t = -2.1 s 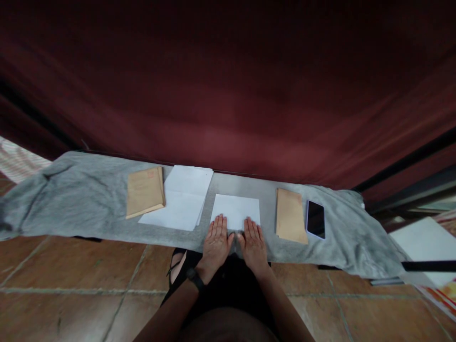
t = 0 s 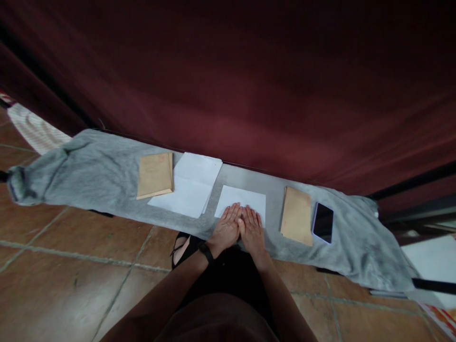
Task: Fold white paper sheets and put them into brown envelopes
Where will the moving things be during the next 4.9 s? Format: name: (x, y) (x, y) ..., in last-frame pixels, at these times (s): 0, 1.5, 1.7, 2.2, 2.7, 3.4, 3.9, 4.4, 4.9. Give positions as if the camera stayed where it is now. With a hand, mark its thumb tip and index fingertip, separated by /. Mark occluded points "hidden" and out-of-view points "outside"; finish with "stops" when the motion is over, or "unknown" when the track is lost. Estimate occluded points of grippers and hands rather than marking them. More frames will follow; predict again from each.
left hand: (238, 223)/(242, 210) (240, 221)/(229, 204) (241, 221)/(229, 205) (240, 221)/(229, 204) (237, 219)/(229, 203) (231, 218)/(226, 204) (228, 218)/(225, 204) (228, 218)/(225, 204) (232, 218)/(233, 204)
right hand: (242, 223)/(243, 211) (253, 225)/(261, 214) (253, 225)/(261, 213) (255, 225)/(264, 214) (258, 225)/(265, 215) (261, 227)/(266, 215) stops

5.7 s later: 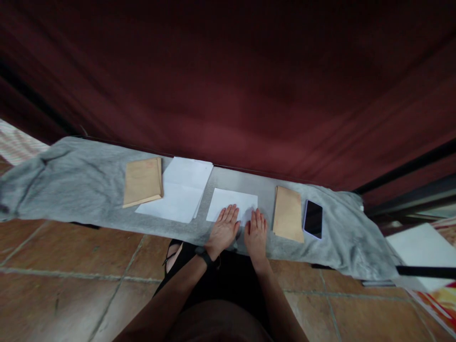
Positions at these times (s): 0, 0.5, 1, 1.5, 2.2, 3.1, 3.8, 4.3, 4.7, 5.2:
left hand: (238, 223)/(239, 210) (233, 219)/(237, 207) (231, 214)/(231, 200) (226, 212)/(222, 199) (227, 212)/(216, 200) (227, 214)/(218, 201) (238, 221)/(237, 208) (238, 222)/(238, 209) (236, 222)/(238, 208) (233, 221)/(237, 209)
right hand: (250, 225)/(252, 212) (236, 216)/(236, 206) (237, 213)/(239, 204) (242, 214)/(248, 203) unknown

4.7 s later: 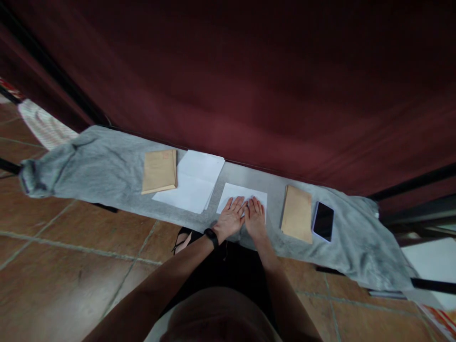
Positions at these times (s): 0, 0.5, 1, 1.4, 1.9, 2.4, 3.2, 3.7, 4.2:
left hand: (244, 216)/(247, 203) (242, 216)/(246, 204) (243, 206)/(246, 196) (242, 200)/(245, 191) (240, 198)/(238, 187) (235, 198)/(231, 187) (233, 198)/(227, 188) (249, 203)/(246, 192) (250, 201)/(248, 190)
right hand: (248, 210)/(249, 201) (245, 207)/(246, 199) (247, 203)/(248, 194) (248, 200)/(250, 192) (252, 201)/(258, 193) (256, 204)/(264, 196) (261, 209)/(268, 200) stops

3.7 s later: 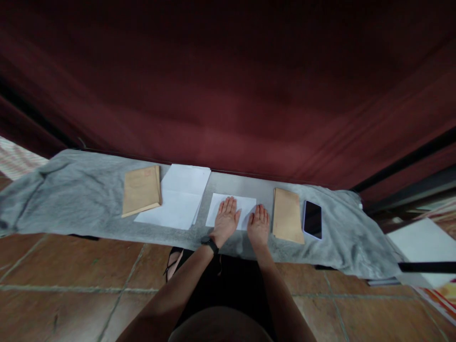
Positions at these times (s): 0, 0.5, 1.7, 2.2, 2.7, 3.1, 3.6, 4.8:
folded white paper sheet: (232, 212) (232, 212) (230, 223) (230, 221) (234, 211) (236, 213) stops
left hand: (238, 212)/(235, 201) (240, 210)/(237, 198) (220, 210)/(219, 212) (215, 220)/(213, 220) (220, 218)/(219, 220) (221, 218)/(218, 221) (223, 219)/(222, 213) (224, 232)/(217, 217)
right hand: (254, 216)/(258, 207) (254, 216)/(258, 207) (255, 218)/(256, 207) (249, 239)/(241, 226) (249, 226)/(247, 224) (251, 226)/(250, 226) (245, 230)/(245, 218) (244, 240)/(250, 225)

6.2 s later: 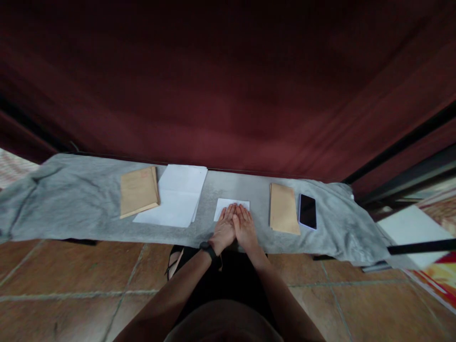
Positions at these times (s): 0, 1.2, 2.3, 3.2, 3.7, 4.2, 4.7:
left hand: (236, 222)/(239, 210) (221, 214)/(217, 201) (222, 218)/(229, 204) (238, 219)/(239, 208) (233, 215)/(236, 205) (228, 212)/(227, 201) (223, 211)/(220, 199)
right hand: (237, 218)/(236, 208) (243, 217)/(248, 206) (246, 218)/(249, 207) (245, 217)/(246, 206) (238, 214)/(239, 205) (241, 213)/(245, 203) (244, 215)/(248, 204)

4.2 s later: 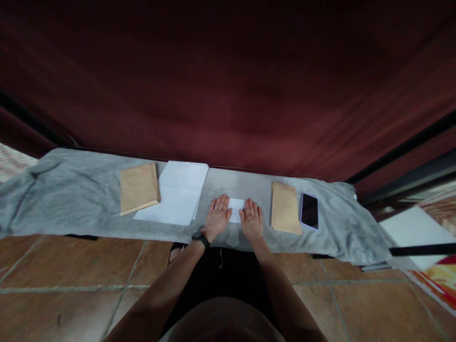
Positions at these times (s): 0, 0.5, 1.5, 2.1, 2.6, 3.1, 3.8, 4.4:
folded white paper sheet: (234, 210) (233, 211) (237, 215) (241, 217) (237, 214) (234, 211) stops
left hand: (229, 211)/(228, 199) (224, 209)/(221, 197) (224, 211)/(223, 210) (230, 215)/(229, 214) (226, 203)/(226, 201) (221, 214)/(220, 197) (237, 232)/(237, 217) (230, 234)/(223, 217)
right hand: (242, 212)/(246, 202) (245, 213)/(250, 203) (246, 217)/(247, 206) (234, 232)/(238, 215) unknown

